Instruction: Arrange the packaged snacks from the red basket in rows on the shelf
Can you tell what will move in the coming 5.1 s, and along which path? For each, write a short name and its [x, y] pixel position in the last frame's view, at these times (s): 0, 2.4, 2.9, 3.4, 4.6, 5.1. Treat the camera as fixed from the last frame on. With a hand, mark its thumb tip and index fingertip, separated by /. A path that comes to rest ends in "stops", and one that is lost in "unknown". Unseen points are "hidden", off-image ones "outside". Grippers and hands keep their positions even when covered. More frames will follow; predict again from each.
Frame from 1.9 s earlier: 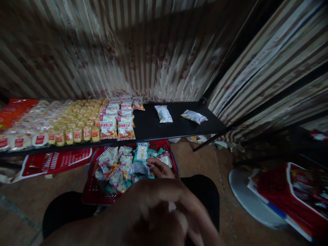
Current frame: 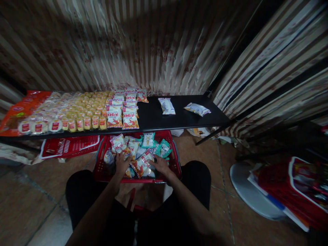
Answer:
left hand: [130, 155]/[125, 150] [115, 164]/[116, 163] [113, 155]/[118, 154] unknown
right hand: [148, 160]/[151, 156] [122, 141]/[123, 136] [122, 149]/[116, 149] [132, 159]/[131, 152] [152, 153]/[151, 153] [155, 153]/[156, 150]

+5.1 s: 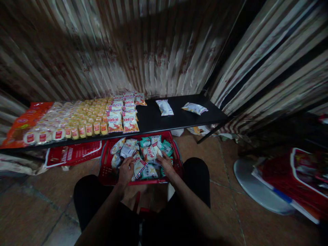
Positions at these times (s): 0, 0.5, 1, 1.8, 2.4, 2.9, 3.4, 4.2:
white and orange snack packet with striped edges: [139, 169] [152, 165] stops
left hand: [131, 164]/[136, 161] [148, 157]/[144, 151] [158, 167]/[153, 154] [150, 158]/[147, 152] unknown

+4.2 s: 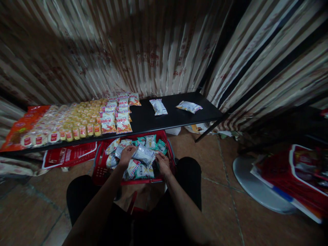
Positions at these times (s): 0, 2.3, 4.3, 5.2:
white and orange snack packet with striped edges: [144, 155] [144, 153] [150, 156] [148, 146]
left hand: [137, 148]/[136, 148] [138, 142]/[137, 141] [149, 152]/[148, 157] [146, 144]/[147, 147]
right hand: [155, 153]/[155, 152] [147, 161]/[148, 150] [155, 152]/[152, 153] [153, 151]/[151, 150]

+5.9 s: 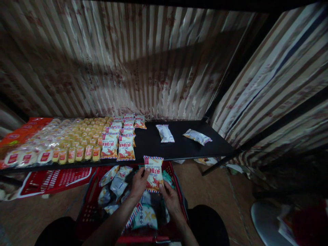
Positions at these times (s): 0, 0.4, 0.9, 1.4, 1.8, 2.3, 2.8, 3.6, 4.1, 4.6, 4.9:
white and orange snack packet with striped edges: [153, 174] [151, 164] [153, 153] [150, 144] [148, 139] [145, 133] [145, 130] [144, 125] stops
left hand: [149, 169]/[150, 170] [147, 161]/[148, 162] [146, 154]/[146, 152] [146, 153]/[145, 149] [144, 148]/[141, 142] [143, 146]/[140, 137] [144, 142]/[141, 134] [144, 134]/[141, 127] stops
right hand: [160, 184]/[156, 180] [159, 174]/[154, 171] [159, 160]/[157, 160] [154, 152]/[153, 152] [152, 146]/[151, 146] [151, 140]/[149, 139] [151, 136]/[148, 136] [150, 130]/[148, 130] [149, 130]/[147, 130] [147, 130]/[147, 130] [146, 130]/[149, 127]

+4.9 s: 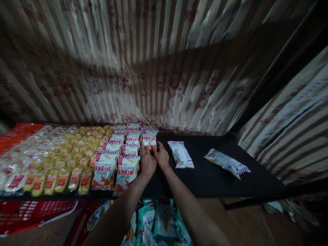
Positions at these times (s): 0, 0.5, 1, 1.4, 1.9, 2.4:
left hand: [150, 156]/[149, 146] [150, 156]/[148, 147] [150, 156]/[150, 146] [149, 157]/[149, 147] [151, 159]/[150, 148] [158, 190]/[156, 170]
right hand: [154, 147]/[157, 142] [153, 148]/[156, 142] [153, 147]/[155, 140] [151, 146]/[153, 140] [153, 147]/[156, 141] [155, 161]/[156, 154]

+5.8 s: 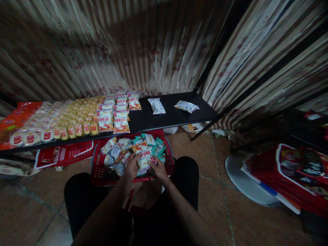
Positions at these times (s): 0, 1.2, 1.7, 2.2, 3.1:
white and orange snack packet with striped edges: [144, 159] [147, 160] [148, 162] [144, 152] [147, 149]
left hand: [141, 153]/[139, 152] [141, 161]/[141, 160] [141, 162]/[141, 164] [139, 158]/[139, 159] [144, 158]/[142, 154]

